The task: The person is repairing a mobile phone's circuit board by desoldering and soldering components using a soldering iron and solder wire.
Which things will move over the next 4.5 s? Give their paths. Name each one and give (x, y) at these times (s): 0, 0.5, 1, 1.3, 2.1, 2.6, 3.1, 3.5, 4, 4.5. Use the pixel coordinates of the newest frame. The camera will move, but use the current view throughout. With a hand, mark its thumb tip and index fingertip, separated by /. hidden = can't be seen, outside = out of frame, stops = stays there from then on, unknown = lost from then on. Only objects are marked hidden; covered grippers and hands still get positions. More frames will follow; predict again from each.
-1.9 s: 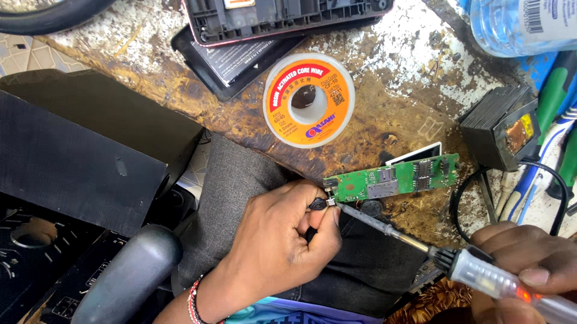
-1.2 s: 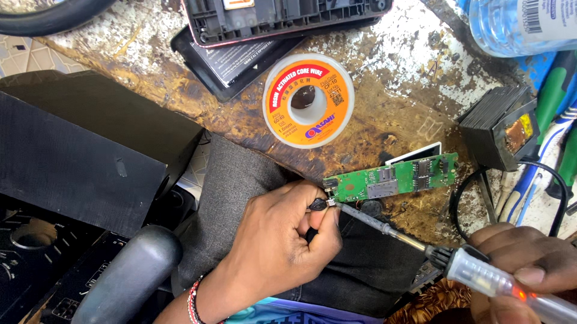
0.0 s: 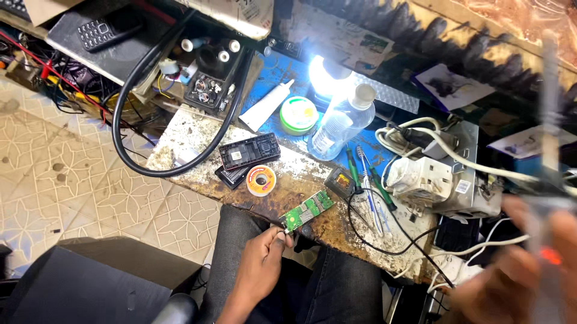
soldering iron with translucent handle: (550, 214) (366, 252) (349, 240) (355, 248) (356, 248) (358, 254) (356, 253) (356, 254) (366, 264) (363, 262)
left hand: (282, 237)/(291, 251) (277, 235)/(284, 249) (274, 234)/(278, 246) stops
right hand: (545, 227)/(525, 261) (374, 252)/(384, 245) (359, 234)/(358, 236) (369, 244)/(370, 241) (371, 244)/(371, 242) (374, 249)/(372, 244) (371, 246)/(368, 244) (371, 246)/(370, 245) (386, 262)/(378, 251) (378, 268)/(373, 259)

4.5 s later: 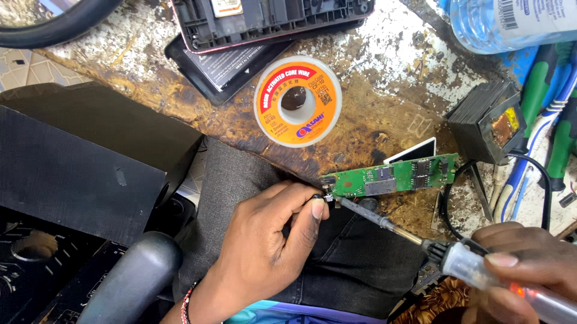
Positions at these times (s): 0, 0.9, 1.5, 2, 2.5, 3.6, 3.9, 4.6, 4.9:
right hand: (491, 291)/(486, 272) (499, 292)/(496, 258) (498, 284)/(488, 255) (495, 288)/(493, 260) (496, 290)/(493, 261) (495, 291)/(488, 261) (480, 277)/(481, 257) (485, 285)/(486, 261) (484, 285)/(481, 258)

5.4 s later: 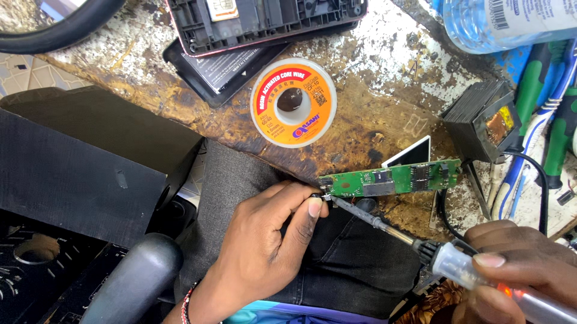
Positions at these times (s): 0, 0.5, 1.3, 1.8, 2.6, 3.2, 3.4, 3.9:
right hand: (485, 284)/(480, 260) (489, 274)/(481, 251) (498, 290)/(475, 260) (483, 289)/(485, 262) (481, 286)/(483, 262) (484, 287)/(483, 262) (480, 287)/(482, 265) (478, 288)/(479, 265)

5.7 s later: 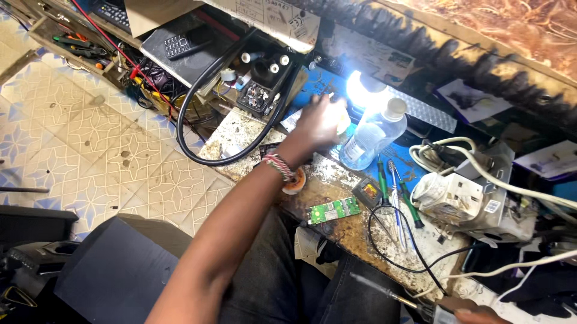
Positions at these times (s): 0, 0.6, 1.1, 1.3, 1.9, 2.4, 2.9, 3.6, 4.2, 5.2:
soldering iron with translucent handle: hidden (365, 314) (377, 287) (372, 273) (379, 276) (394, 260) (394, 267) (437, 320) (426, 314) (394, 293)
green plastic lid: (337, 121) (321, 306) (337, 277) (336, 266) (333, 264) (294, 186) (296, 168) stops
tub of yellow flux paste: hidden (338, 309) (351, 286) (346, 276) (352, 275) (359, 254) (367, 250) (380, 247) (376, 244) (376, 244)
small wooden stick: hidden hidden hidden hidden hidden (364, 252) (364, 252) hidden hidden (306, 240)
left hand: (344, 136)/(340, 105) outside/(341, 280) (359, 286)/(363, 262) (352, 277)/(359, 252) (347, 259)/(353, 245) (277, 165)/(274, 191) (292, 158)/(283, 151) (389, 246)/(381, 238) (387, 238)/(381, 240) (287, 236)/(290, 236)

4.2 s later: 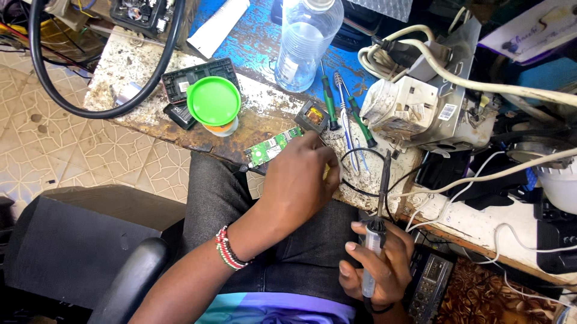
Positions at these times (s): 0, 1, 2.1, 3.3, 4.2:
soldering iron with translucent handle: (373, 240) (342, 224) (308, 157) (310, 157) (321, 159)
left hand: (334, 166)/(329, 169) (218, 187)/(225, 185) (236, 171)/(230, 174) stops
right hand: (347, 263)/(352, 245) (352, 243)/(340, 221) (314, 147)/(327, 149) (318, 149)/(330, 150) (330, 150)/(343, 156)

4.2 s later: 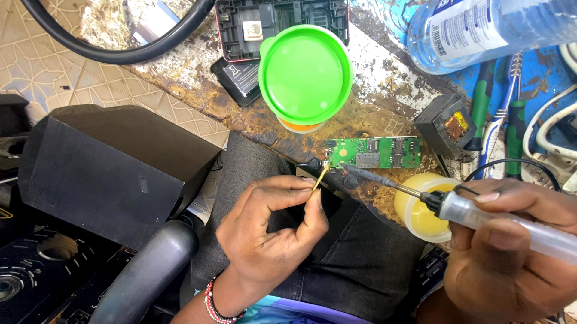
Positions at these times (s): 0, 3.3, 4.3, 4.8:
soldering iron with translucent handle: (455, 209) (486, 262) (439, 208) (432, 205)
small wooden stick: (320, 177) (433, 200) hidden hidden
left hand: (316, 187)/(305, 197) (307, 157)/(319, 193) (308, 174)/(314, 188) (309, 174)/(314, 188)
right hand: (505, 227)/(487, 206) (551, 297)/(524, 276) (494, 217)/(467, 203) (493, 209)/(463, 200)

